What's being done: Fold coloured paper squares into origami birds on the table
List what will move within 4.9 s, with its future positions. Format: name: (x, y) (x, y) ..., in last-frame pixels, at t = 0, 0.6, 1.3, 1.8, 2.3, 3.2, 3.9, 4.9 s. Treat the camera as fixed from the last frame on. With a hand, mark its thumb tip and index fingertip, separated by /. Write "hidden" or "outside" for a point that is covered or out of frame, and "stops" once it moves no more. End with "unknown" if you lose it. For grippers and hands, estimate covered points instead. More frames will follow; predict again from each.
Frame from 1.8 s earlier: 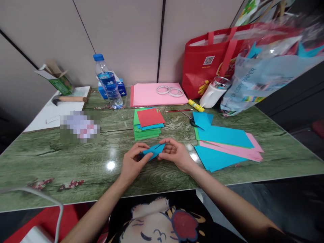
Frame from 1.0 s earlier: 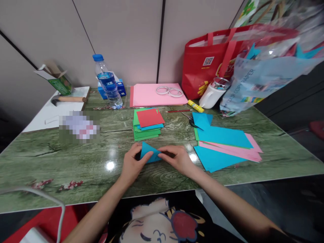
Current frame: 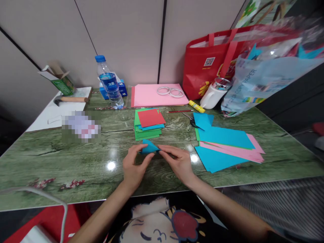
blue folded origami paper: (150, 147) (149, 154) (149, 162) (151, 163) (154, 166) (160, 149) (162, 158) (161, 167)
left hand: (151, 153)/(147, 146) (154, 156)/(141, 136) (156, 155)/(154, 139) (158, 155)/(153, 145) (158, 156)/(160, 154) (157, 158)/(159, 156) (150, 172)/(161, 167) (158, 162)/(153, 167)
right hand: (161, 152)/(158, 149) (163, 158)/(155, 154) (160, 157)/(157, 153) (161, 158)/(158, 153) (163, 156)/(161, 155) (167, 153)/(165, 150) (170, 156)/(165, 160) (164, 175)/(151, 155)

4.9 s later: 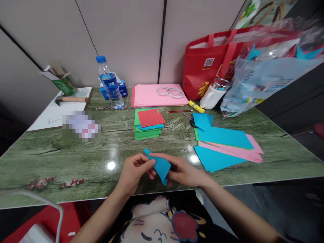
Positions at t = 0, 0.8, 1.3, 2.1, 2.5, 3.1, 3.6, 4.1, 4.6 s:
blue folded origami paper: (160, 166) (153, 156) (156, 156) (159, 159) (156, 154) (154, 153) (155, 155) (157, 153) (152, 152)
left hand: (157, 161)/(152, 166) (157, 156)/(154, 160) (159, 162)/(157, 159) (158, 162)/(156, 163) (156, 159)/(153, 162) (156, 158)/(153, 160) (158, 161)/(156, 161) (160, 163)/(156, 162) (154, 157)/(155, 159)
right hand: (163, 174)/(150, 154) (160, 167)/(163, 165) (160, 166)/(164, 158) (162, 170)/(165, 162) (161, 166)/(158, 160) (163, 161)/(160, 159) (160, 168)/(161, 165) (158, 166)/(163, 152) (157, 157)/(155, 150)

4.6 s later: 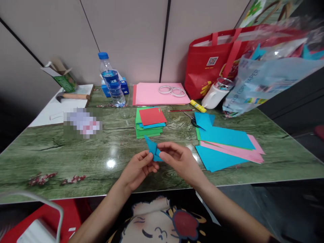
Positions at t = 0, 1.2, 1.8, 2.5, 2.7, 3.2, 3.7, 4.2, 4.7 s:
blue folded origami paper: (154, 150) (153, 148) (156, 147) (158, 145) (159, 145) (156, 155) (156, 147) (158, 144) (156, 143)
left hand: (156, 155)/(156, 157) (156, 155)/(156, 156) (159, 152)/(156, 157) (156, 149)/(153, 151) (161, 155)/(160, 151) (162, 154)/(160, 156) (158, 148)/(156, 152) (159, 149)/(157, 150) (157, 147)/(154, 150)
right hand: (159, 155)/(157, 148) (157, 151)/(160, 153) (156, 156)/(161, 144) (161, 148)/(164, 141) (161, 149)/(165, 142) (158, 148)/(165, 152) (159, 155)/(159, 143) (162, 149)/(161, 142) (164, 141)/(163, 143)

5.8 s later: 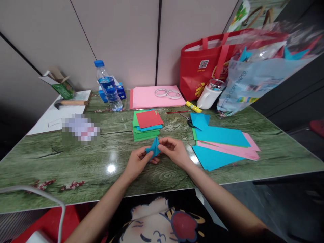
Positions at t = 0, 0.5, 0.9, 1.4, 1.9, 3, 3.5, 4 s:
blue folded origami paper: (154, 148) (154, 159) (154, 159) (154, 158) (153, 157) (148, 143) (150, 140) (148, 134)
left hand: (156, 153)/(158, 151) (154, 153)/(154, 148) (154, 152)/(151, 148) (153, 151)/(153, 149) (153, 150)/(152, 154) (142, 126)/(150, 143) (156, 135)/(155, 145) (153, 128)/(154, 134)
right hand: (158, 147)/(158, 145) (156, 153)/(160, 150) (156, 151)/(154, 150) (156, 151)/(154, 149) (155, 152)/(155, 145) (149, 131)/(153, 135) (154, 128)/(158, 135) (152, 132)/(153, 131)

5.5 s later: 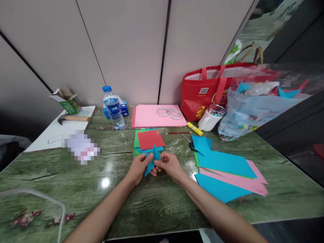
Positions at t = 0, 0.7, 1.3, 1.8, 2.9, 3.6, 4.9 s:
left hand: (154, 153)/(156, 161) (161, 165)/(154, 167) (153, 158)/(153, 157) (152, 159)/(149, 155) (148, 160)/(150, 158) (150, 162)/(152, 161) (150, 158)/(152, 158)
right hand: (153, 161)/(159, 161) (158, 155)/(160, 158) (156, 159)/(159, 154) (161, 161)/(159, 157) (159, 160)/(157, 156) (156, 165)/(157, 165) (159, 158)/(157, 156)

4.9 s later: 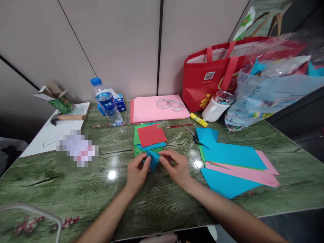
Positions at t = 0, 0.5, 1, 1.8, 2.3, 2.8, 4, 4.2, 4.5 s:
blue folded origami paper: (152, 159) (152, 160) (152, 163) (154, 173) (134, 159) (131, 160) (126, 157) stops
left hand: (151, 158)/(153, 158) (151, 158)/(153, 157) (152, 161)/(154, 157) (155, 160)/(150, 167) (134, 148)/(134, 148) (129, 148)/(128, 145) (148, 159)/(153, 152) (148, 159)/(152, 153) (150, 160)/(155, 155)
right hand: (161, 158)/(158, 155) (161, 158)/(158, 159) (157, 162)/(156, 161) (154, 163)/(156, 163) (161, 156)/(155, 154) (168, 154)/(160, 151) (167, 154)/(158, 146) (173, 149)/(166, 144) (193, 143)/(196, 136)

